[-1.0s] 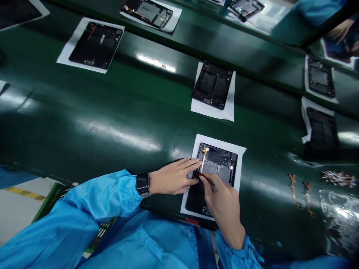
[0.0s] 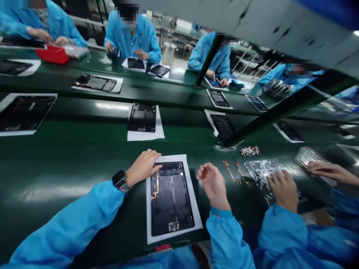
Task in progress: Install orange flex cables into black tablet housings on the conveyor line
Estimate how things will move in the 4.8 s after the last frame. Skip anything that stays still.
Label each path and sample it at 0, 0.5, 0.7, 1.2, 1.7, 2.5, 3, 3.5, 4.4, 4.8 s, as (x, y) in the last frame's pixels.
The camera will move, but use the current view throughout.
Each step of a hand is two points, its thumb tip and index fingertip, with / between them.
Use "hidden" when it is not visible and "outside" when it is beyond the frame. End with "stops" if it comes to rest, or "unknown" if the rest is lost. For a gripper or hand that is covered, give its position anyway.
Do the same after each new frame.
black tablet housing on white sheet: (171, 198) (165, 189) (163, 159) (165, 121) (154, 120) stops
black tablet housing on white sheet: (142, 118) (142, 118) (142, 118) (142, 118) (133, 117) (125, 121) (146, 160) (173, 202) stops
orange flex cable: (230, 173) (224, 162) (226, 172) (218, 165) (217, 159) (214, 161) (226, 167) (207, 208) (160, 178) (159, 177)
left hand: (160, 167)/(161, 160) (163, 159)/(163, 158) (168, 133)/(167, 132) (158, 106)/(156, 102) (129, 133)/(127, 131) (128, 140)/(129, 135) (150, 183)/(151, 182) (178, 235)/(172, 222) (155, 190)/(157, 188) (156, 192)/(159, 189)
right hand: (209, 163)/(202, 169) (226, 160)/(226, 162) (224, 160)/(224, 162) (227, 158)/(225, 159) (223, 159)/(224, 160) (221, 162)/(220, 161) (233, 167)/(233, 164) (216, 205)/(213, 201) (161, 168)/(159, 169) (159, 168)/(160, 164)

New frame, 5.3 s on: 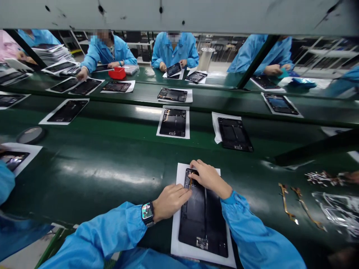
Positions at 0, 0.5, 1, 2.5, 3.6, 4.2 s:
left hand: (188, 196)/(191, 193) (189, 198)/(192, 196) (191, 199)/(192, 197) (184, 208)/(192, 198) unknown
right hand: (191, 173)/(192, 168) (192, 173)/(193, 168) (192, 173)/(194, 167) (213, 206)/(214, 209) (194, 202)/(185, 200) (194, 205)/(185, 200)

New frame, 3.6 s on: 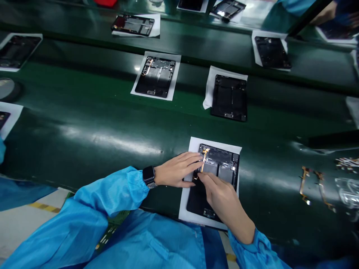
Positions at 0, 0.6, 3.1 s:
black tablet housing on white sheet: (214, 183) (214, 183) (242, 97)
orange flex cable: (203, 162) (204, 163) (196, 85)
orange flex cable: (303, 185) (303, 185) (303, 176)
right hand: (207, 180)/(197, 176) (207, 182)/(197, 177) (328, 169)/(325, 173)

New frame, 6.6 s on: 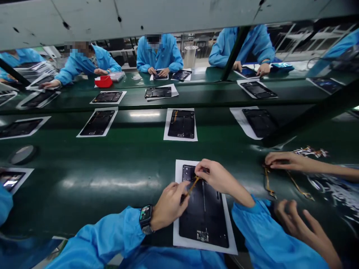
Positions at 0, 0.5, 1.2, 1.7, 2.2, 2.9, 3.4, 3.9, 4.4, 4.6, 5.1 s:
orange flex cable: (194, 186) (189, 178) (189, 180) (189, 179) (189, 181) (189, 182) (190, 182) (190, 179) (189, 183) stops
left hand: (188, 197)/(193, 186) (183, 188)/(186, 184) (184, 192)/(191, 185) (186, 193)/(189, 191) (188, 196)/(190, 194) (189, 197)/(190, 195) (189, 198)/(190, 195) (189, 197)/(192, 187) (187, 211)/(191, 194) (186, 213)/(189, 198) (184, 220)/(188, 202)
right hand: (198, 172)/(196, 175) (188, 170)/(187, 169) (188, 172)/(188, 166) (188, 170)/(190, 166) (189, 170)/(190, 166) (189, 170)/(190, 165) (189, 170)/(191, 165) (192, 168)/(192, 166) (208, 192)/(209, 193) (203, 195)/(199, 192) (188, 196)/(186, 199)

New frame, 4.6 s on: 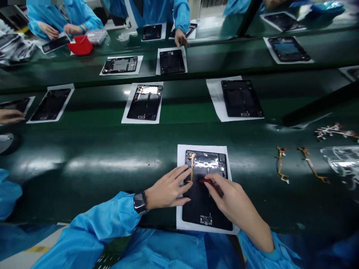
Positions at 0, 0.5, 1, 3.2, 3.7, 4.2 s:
black tablet housing on white sheet: (206, 190) (206, 190) (206, 190) (191, 176) (163, 122) (135, 104)
black tablet housing on white sheet: (242, 99) (242, 99) (242, 99) (242, 99) (242, 99) (195, 104)
orange flex cable: (192, 168) (194, 168) (194, 170) (127, 97) stops
left hand: (189, 200)/(192, 184) (186, 206)/(191, 188) (187, 205)/(190, 188) (185, 140)/(183, 138) (166, 103)/(163, 100) (186, 108)/(186, 102)
right hand: (208, 183)/(204, 180) (191, 184)/(189, 186) (192, 188)/(189, 183) (283, 146)/(287, 149) unknown

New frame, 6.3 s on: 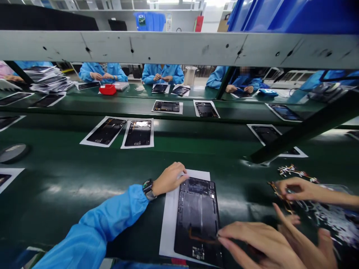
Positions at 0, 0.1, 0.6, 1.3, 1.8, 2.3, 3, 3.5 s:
orange flex cable: (202, 239) (198, 230) (185, 189) stops
left hand: (189, 177)/(188, 177) (194, 192)/(196, 186) (178, 200)/(180, 201) (185, 205)/(188, 202) (185, 205)/(188, 203) (184, 205)/(188, 202) (185, 207)/(188, 206) (186, 207)/(188, 206)
right hand: (224, 229)/(217, 229) (216, 213)/(210, 215) (188, 179)/(187, 182) (186, 181)/(189, 175) stops

